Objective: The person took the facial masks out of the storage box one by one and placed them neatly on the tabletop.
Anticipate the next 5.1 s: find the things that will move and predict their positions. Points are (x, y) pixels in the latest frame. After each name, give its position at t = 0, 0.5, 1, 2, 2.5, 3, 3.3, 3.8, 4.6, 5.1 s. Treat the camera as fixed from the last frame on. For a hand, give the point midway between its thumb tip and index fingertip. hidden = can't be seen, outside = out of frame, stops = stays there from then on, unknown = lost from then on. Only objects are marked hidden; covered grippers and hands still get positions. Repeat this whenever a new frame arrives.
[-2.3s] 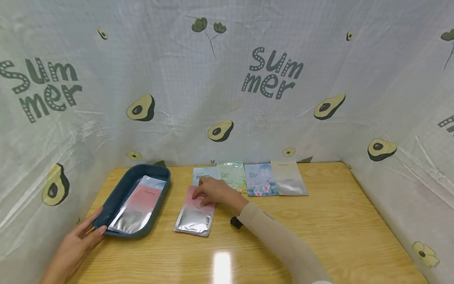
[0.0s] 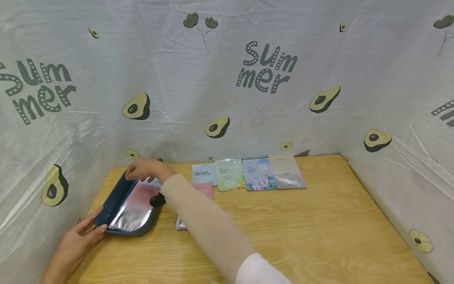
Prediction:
pink and silver mask packet: (136, 207) (136, 207) (135, 208) (134, 206) (133, 205) (134, 205) (131, 201) (142, 186) (186, 181) (219, 189)
right hand: (124, 179) (130, 190) (140, 185) (127, 189) (127, 194) (129, 193) (130, 189) (146, 173) (190, 169) (221, 177)

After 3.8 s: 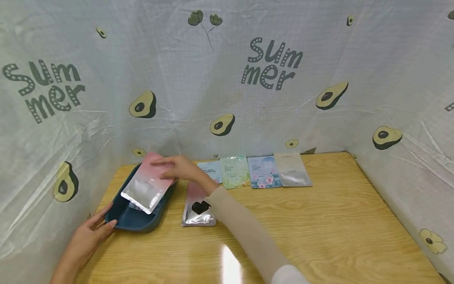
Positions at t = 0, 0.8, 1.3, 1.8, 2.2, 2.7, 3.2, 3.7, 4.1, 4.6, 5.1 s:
pink and silver mask packet: (149, 183) (192, 178) (224, 187) (240, 198) (243, 201) (240, 199) (235, 197) (236, 205) stops
right hand: (152, 171) (195, 167) (226, 175) (238, 186) (239, 188) (235, 187) (236, 180) (238, 189) (238, 189) (218, 183) (181, 177)

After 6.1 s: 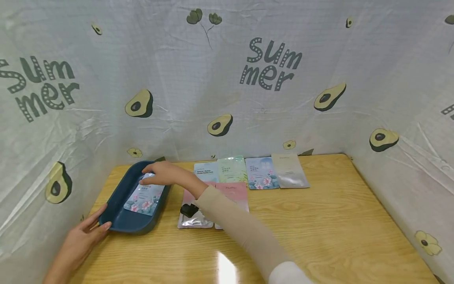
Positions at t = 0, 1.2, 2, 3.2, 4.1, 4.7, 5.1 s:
blue floral mask packet: (145, 195) (145, 196) (138, 210) (136, 202) (160, 180) (206, 180) (235, 186)
right hand: (138, 178) (135, 177) (132, 192) (130, 191) (161, 167) (205, 167) (233, 173)

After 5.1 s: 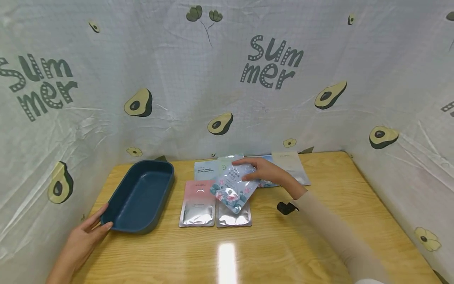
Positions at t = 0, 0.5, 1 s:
blue floral mask packet: (236, 185) (273, 199) hidden
right hand: (234, 172) (266, 185) unknown

